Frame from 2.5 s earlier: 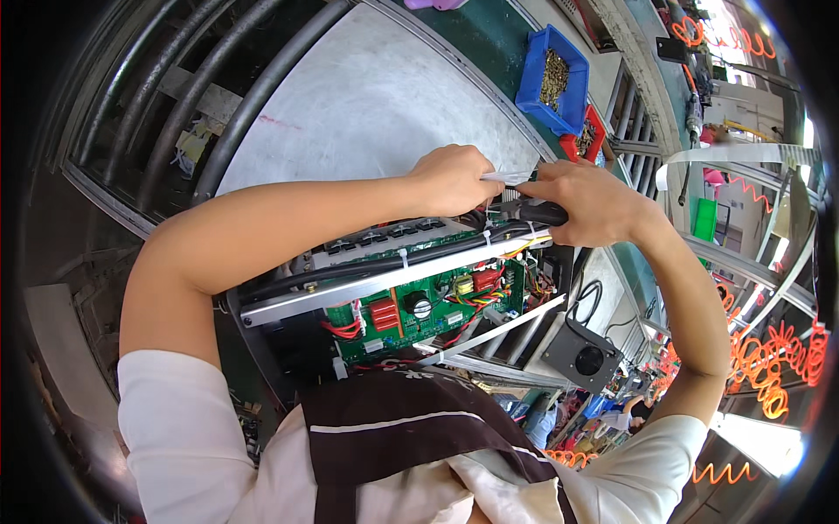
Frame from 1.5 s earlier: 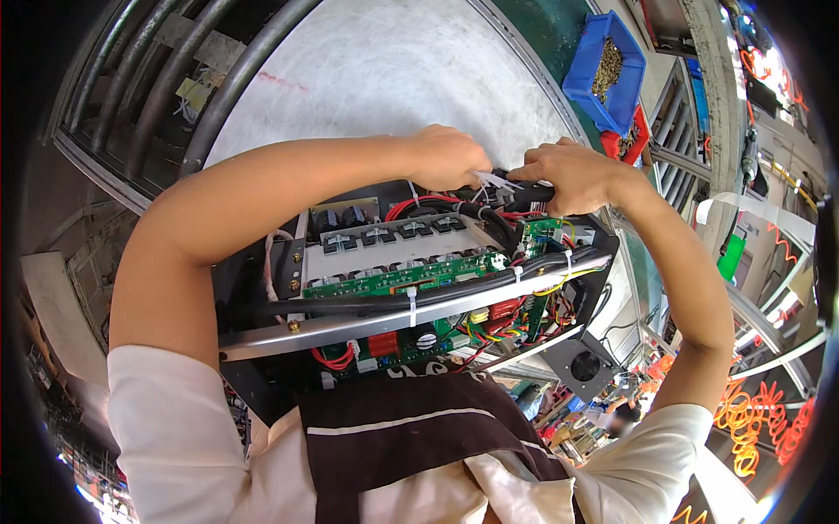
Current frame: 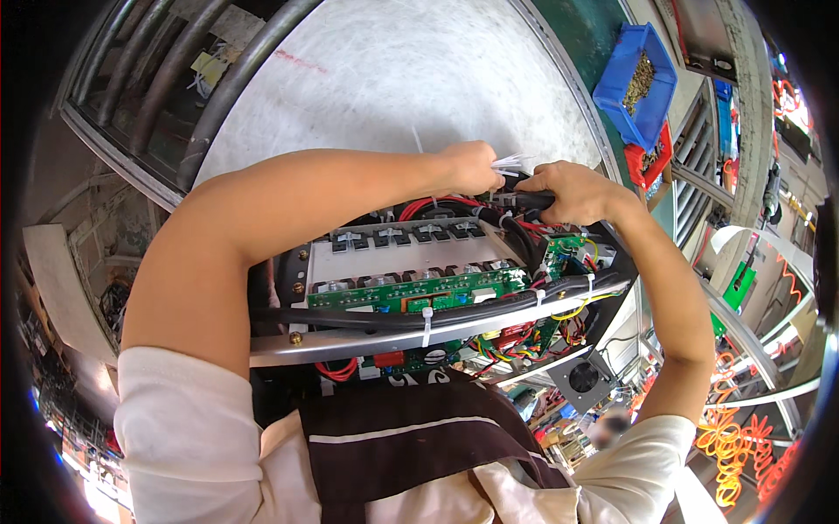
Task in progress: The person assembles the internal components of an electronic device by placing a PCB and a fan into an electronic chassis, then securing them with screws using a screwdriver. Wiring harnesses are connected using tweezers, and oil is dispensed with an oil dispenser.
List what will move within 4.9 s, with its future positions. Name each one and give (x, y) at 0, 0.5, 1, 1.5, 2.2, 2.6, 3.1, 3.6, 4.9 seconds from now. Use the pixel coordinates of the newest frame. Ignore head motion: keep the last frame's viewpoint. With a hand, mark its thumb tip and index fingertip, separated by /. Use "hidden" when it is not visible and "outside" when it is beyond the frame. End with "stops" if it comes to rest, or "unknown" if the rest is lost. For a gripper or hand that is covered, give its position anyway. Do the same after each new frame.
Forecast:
open welder chassis with trimmed cable ties: (426, 295) (426, 295) (426, 295) (426, 295) (426, 295) (417, 272) (491, 497) (501, 505) (435, 386)
black-handled cutters: (530, 199) (498, 175) (474, 178) (689, 248) (559, 406) (401, 392) (391, 418) hidden hidden
white cable tie offcuts: (506, 164) (464, 149) (446, 150) (218, 69) hidden hidden hidden hidden hidden
left hand: (501, 183)/(486, 185) (450, 161)/(435, 157) (437, 164)/(423, 159) (228, 74)/(226, 91) (208, 102)/(214, 111) (198, 88)/(208, 91) (120, 135)/(155, 108) (98, 260)/(127, 158) (147, 298)/(143, 262)
right hand: (550, 220)/(523, 192) (515, 188)/(497, 163) (497, 181)/(470, 161) (681, 256)/(699, 223) (545, 409)/(564, 398) (391, 398)/(410, 388) (382, 422)/(390, 423) (381, 438)/(377, 437) (389, 440)/(383, 444)

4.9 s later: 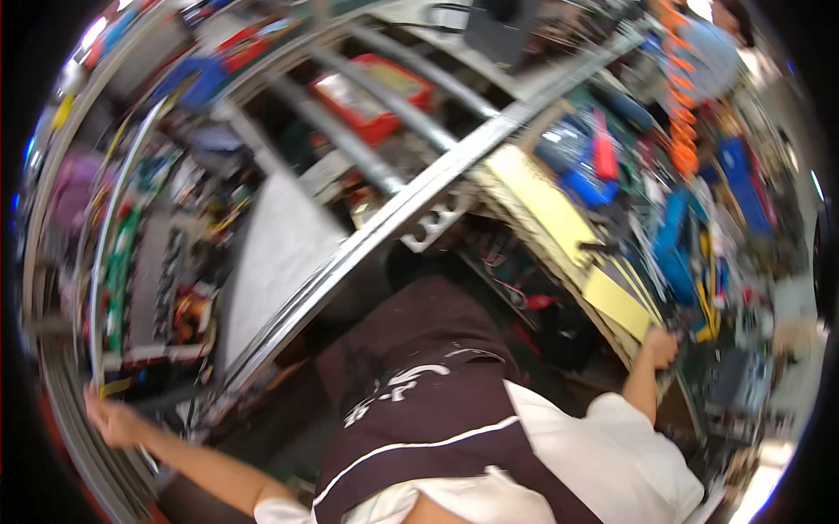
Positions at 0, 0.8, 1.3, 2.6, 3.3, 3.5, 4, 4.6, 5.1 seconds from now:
open welder chassis with trimmed cable ties: (170, 255) (154, 268) (181, 244) (184, 229) (184, 229) (185, 230) (185, 231) (190, 230) (187, 238)
red squeeze bottle: (604, 155) (606, 150) (628, 141) (288, 132) (281, 133) (282, 128) (284, 130) (295, 133) (393, 161)
left hand: (92, 395)/(88, 383) (98, 390)/(95, 378) (95, 353)/(97, 361) (78, 331)/(77, 328) (78, 330)/(76, 328) unknown
right hand: (666, 325)/(673, 336) (598, 161)/(613, 149) (617, 145)/(637, 143) (273, 131)/(286, 120) (263, 140)/(281, 122) (263, 133)/(279, 121) (266, 133)/(281, 122) (277, 140)/(293, 126) (417, 142)/(394, 149)

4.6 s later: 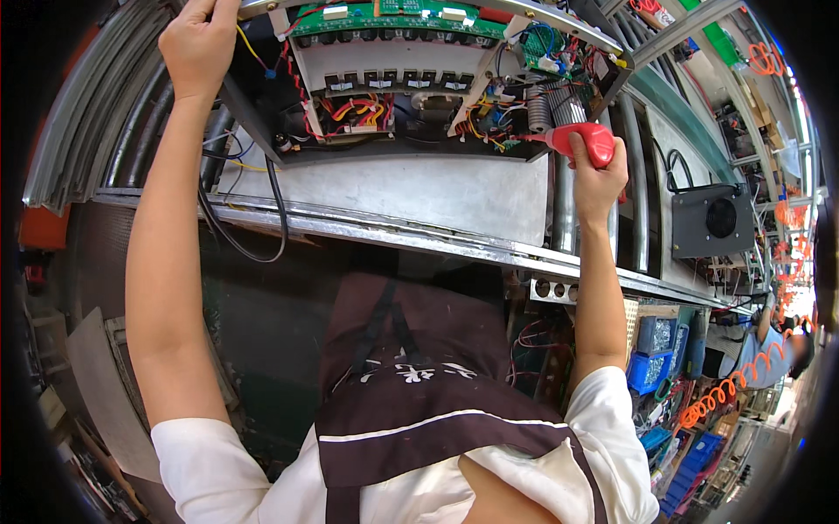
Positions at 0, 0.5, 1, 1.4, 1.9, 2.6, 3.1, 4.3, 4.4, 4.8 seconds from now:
open welder chassis with trimmed cable ties: (413, 72) (393, 75) (373, 51) (387, 34) (382, 31) (398, 17) (400, 21) (374, 19) (388, 23) (356, 20)
red squeeze bottle: (581, 143) (590, 231) (672, 371) (657, 368) stops
bundle of white cable ties: hidden hidden (612, 448) (612, 448) (618, 435) (598, 451) (594, 443) (606, 442) (613, 457) (606, 453)
left hand: outside/(227, 3) outside outside outside outside outside outside outside outside outside
right hand: (575, 133)/(589, 140) (615, 243)/(599, 227) (672, 372)/(677, 367) (647, 381)/(658, 384) (617, 447)/(616, 445) (612, 427)/(615, 424) (612, 427)/(616, 425) (617, 438)/(624, 436) (621, 455)/(628, 455) (618, 439)/(629, 442)

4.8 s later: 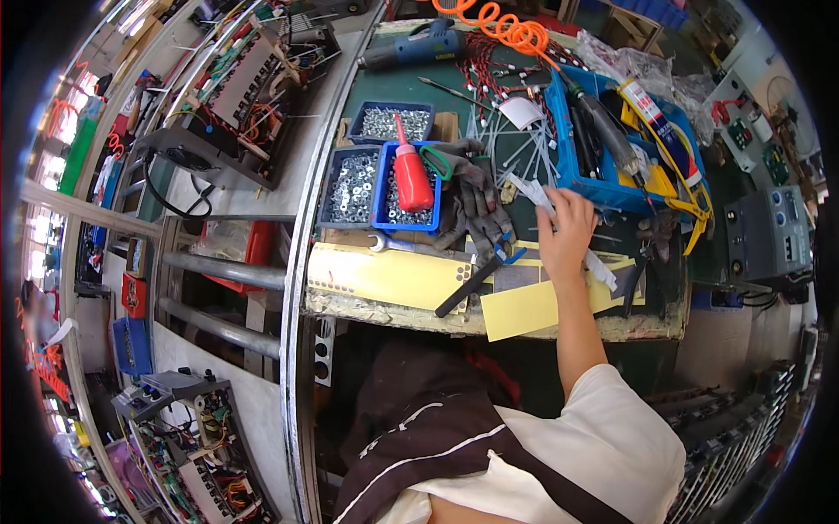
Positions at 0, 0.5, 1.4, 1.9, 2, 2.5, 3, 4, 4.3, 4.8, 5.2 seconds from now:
open welder chassis with trimmed cable ties: (194, 452) (201, 450) (198, 456) (202, 428) (207, 427) (203, 451) stops
bundle of white cable ties: (561, 229) (570, 249) stops
gray work gloves: (477, 207) (471, 202) (492, 177) stops
steel wrench: (417, 249) (417, 249) (417, 249) (437, 246) (423, 238) (265, 372) (227, 390) (218, 393) (216, 394) (216, 395) (215, 388)
green-handled scissors: (437, 162) (454, 169) (459, 133) stops
left hand: outside outside outside outside outside (220, 464)/(210, 464) (234, 396)/(218, 394) (196, 369)/(181, 382) (188, 369)/(189, 385) (181, 368)/(187, 381) (178, 360)/(184, 371)
right hand: (539, 212)/(546, 189) (482, 203)/(474, 180) (488, 222)/(491, 205) (476, 237)/(481, 230) (469, 226)/(472, 225) (294, 365)/(274, 362) (249, 390)/(232, 389) (232, 393)/(228, 392) stops

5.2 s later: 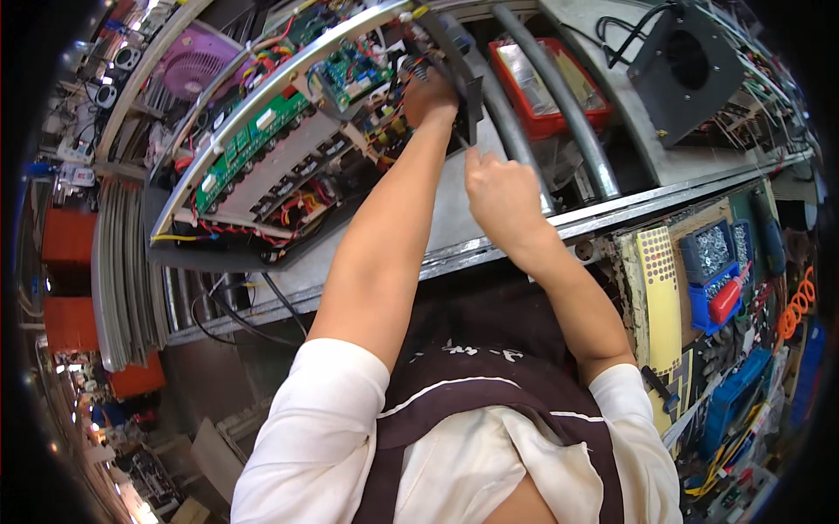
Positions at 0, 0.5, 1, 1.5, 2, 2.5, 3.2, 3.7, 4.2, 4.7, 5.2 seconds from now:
open welder chassis with long cable ties: (708, 81) (708, 81) (708, 81) (708, 81) (708, 81) (720, 84) (690, 85) (644, 83) (602, 87) (579, 88) (598, 81)
steel wrench: (468, 144) (639, 267) (726, 372) (727, 359) (745, 318) (738, 329) (747, 290) (747, 231) (718, 174) (701, 165) (694, 177)
gray metal pallet plate: (675, 138) (675, 138) (675, 138) (675, 138) (675, 138) (687, 139) (662, 151) (626, 175) (595, 181) (577, 186) (660, 185)
left hand: (431, 67)/(407, 78) (414, 63)/(400, 78) (412, 65)/(391, 75) (416, 96)/(392, 99) (668, 161)/(688, 131) (680, 139)/(682, 124) (643, 147)/(645, 131) (574, 156)/(577, 143) (527, 166)/(533, 148) (501, 171)/(505, 155) (645, 209)/(657, 197)
right hand: (480, 176)/(484, 169) (517, 219)/(512, 214) (705, 397)/(712, 386) (713, 383)/(715, 372) (729, 358)/(732, 346) (726, 370)/(729, 357) (741, 341)/(741, 327) (749, 263)/(751, 253) (726, 194)/(724, 189) (710, 186)/(709, 182) (699, 204)/(700, 198)

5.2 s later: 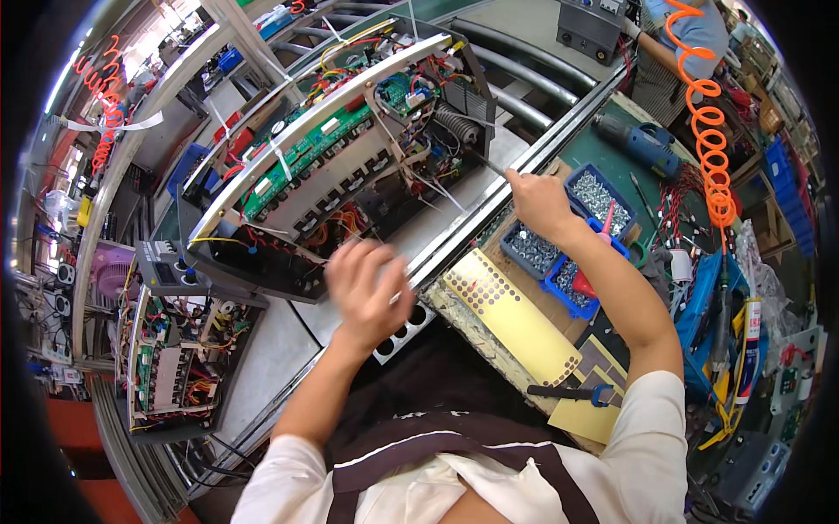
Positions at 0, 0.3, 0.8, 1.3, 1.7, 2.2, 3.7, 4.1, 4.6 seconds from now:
steel wrench: (493, 166) (489, 169) (485, 168) (494, 167) (483, 157) (488, 142) (491, 161) (491, 153) (482, 158)
left hand: (400, 276)/(398, 260) (465, 140)/(473, 133) (468, 138)/(477, 127) (472, 136)/(477, 129) (472, 130)/(476, 128) (479, 124)/(472, 126) (477, 127)/(472, 128) (480, 123)/(472, 125) (468, 129)/(469, 112)
right hand: (518, 187)/(516, 180) (512, 190)/(509, 182) (513, 197)/(510, 190) (525, 195)/(519, 183) (513, 178)/(510, 172) (512, 143)/(507, 142) (521, 184)/(522, 180) (511, 173)/(514, 172) (499, 179)/(502, 179)

